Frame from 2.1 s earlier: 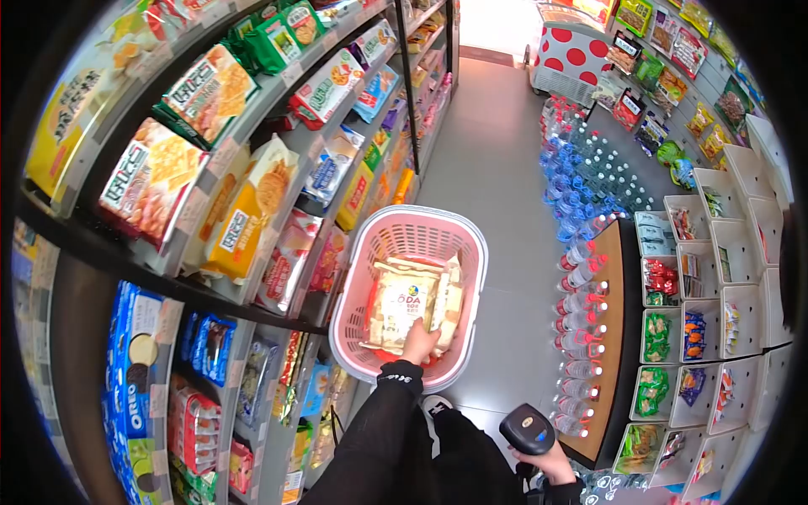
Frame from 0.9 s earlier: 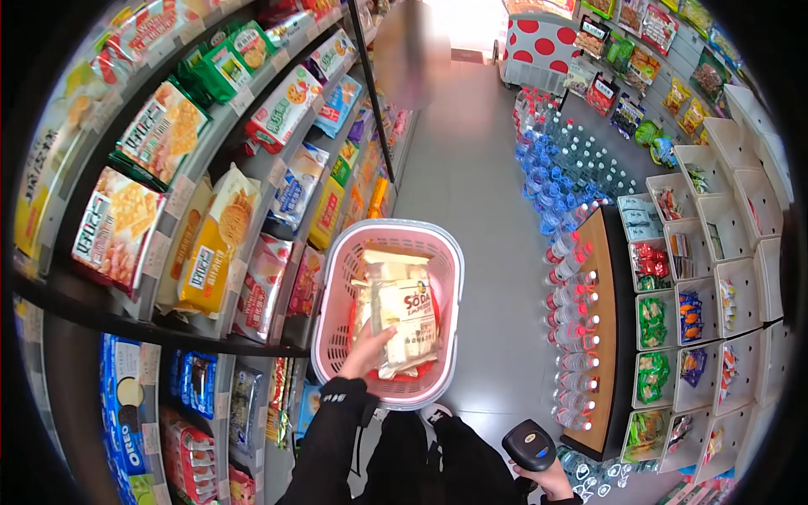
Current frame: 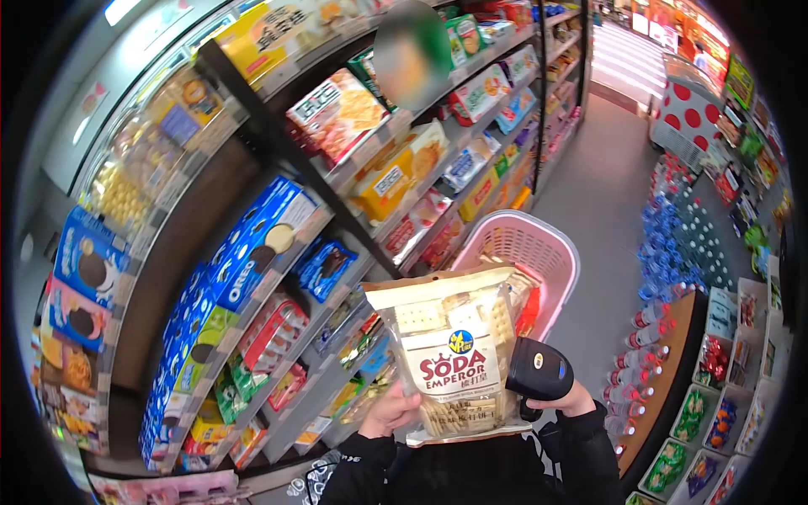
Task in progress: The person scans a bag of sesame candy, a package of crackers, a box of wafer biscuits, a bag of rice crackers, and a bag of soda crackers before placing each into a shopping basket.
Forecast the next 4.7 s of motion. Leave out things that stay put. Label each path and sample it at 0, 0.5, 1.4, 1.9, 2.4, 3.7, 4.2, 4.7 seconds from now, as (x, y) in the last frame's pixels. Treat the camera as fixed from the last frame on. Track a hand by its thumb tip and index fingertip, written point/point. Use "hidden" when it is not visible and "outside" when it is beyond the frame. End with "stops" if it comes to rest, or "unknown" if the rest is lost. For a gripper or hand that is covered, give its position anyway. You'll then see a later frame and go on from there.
black handheld barcode scanner: (539, 370) (472, 432) (426, 433) (429, 436) (421, 452) (321, 438) (329, 417) (328, 409)
Soda Emperor cracker bag: (452, 357) (402, 402) (300, 434) (313, 441) (396, 430) (305, 431) (313, 420) (332, 397)
left hand: (419, 397)/(430, 366) (369, 405)/(406, 391) (308, 409)/(334, 381) (315, 422)/(343, 394) (371, 440)/(382, 432) (291, 436)/(299, 430) (303, 433)/(311, 424) (314, 404)/(312, 397)
right hand: (525, 406)/(524, 353) (475, 453)/(441, 408) (436, 463)/(418, 433) (436, 466)/(417, 430) (431, 475)/(412, 448) (326, 454)/(323, 443) (334, 431)/(332, 421) (333, 424)/(332, 414)

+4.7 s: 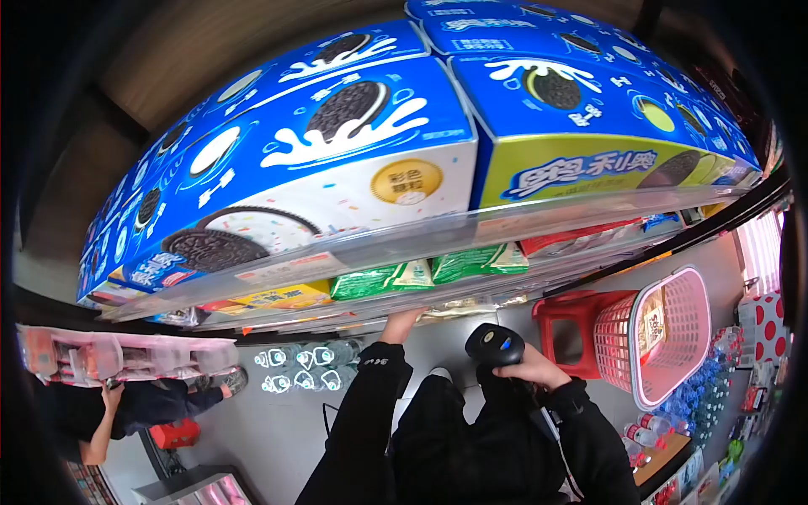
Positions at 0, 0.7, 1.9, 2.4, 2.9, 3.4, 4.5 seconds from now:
black handheld barcode scanner: (495, 345) (538, 399) (644, 411) (692, 406) (666, 423) (676, 410) (707, 417)
Soda Emperor cracker bag: (651, 322) (651, 322) (651, 322) (651, 322) (646, 331) (654, 337) (675, 382)
right hand: (497, 371)/(491, 353) (531, 428)/(533, 390) (630, 436)/(641, 408) (684, 420)/(687, 405) (664, 432)/(660, 424) (675, 417)/(672, 409) (698, 434)/(703, 401)

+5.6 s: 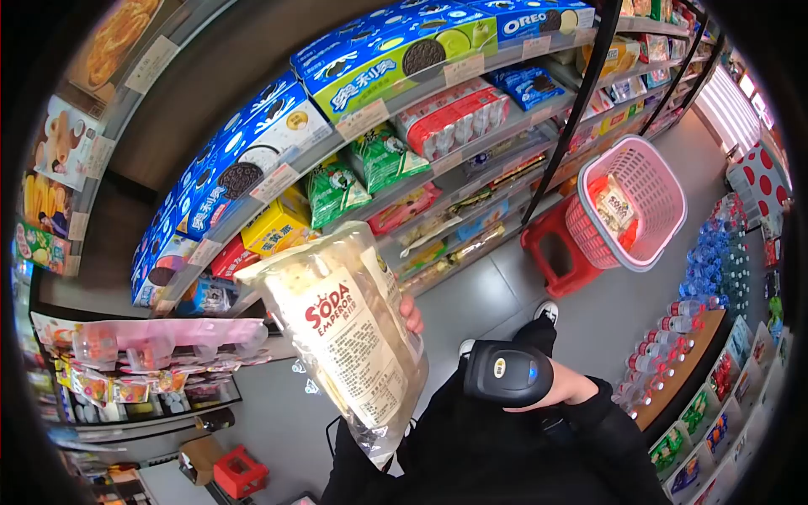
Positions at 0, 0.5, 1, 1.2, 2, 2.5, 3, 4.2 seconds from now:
black handheld barcode scanner: (508, 374) (484, 366) (487, 368) (496, 364) (442, 350) (409, 332) (396, 292) (453, 272)
Soda Emperor cracker bag: (347, 338) (345, 349) (349, 353) (366, 351) (399, 349) (369, 333) (359, 299) (383, 275)
left hand: (355, 301)/(392, 271) (359, 306)/(396, 282) (357, 313)/(401, 288) (353, 302)/(404, 287) (373, 386)/(366, 354) (353, 360)/(357, 350) (340, 309)/(346, 305) (350, 278)/(350, 274)
right hand: (506, 411)/(491, 365) (487, 404)/(474, 381) (491, 407)/(478, 386) (494, 407)/(482, 361) (445, 386)/(435, 347) (422, 355)/(407, 336) (405, 310)/(397, 299) (456, 295)/(451, 276)

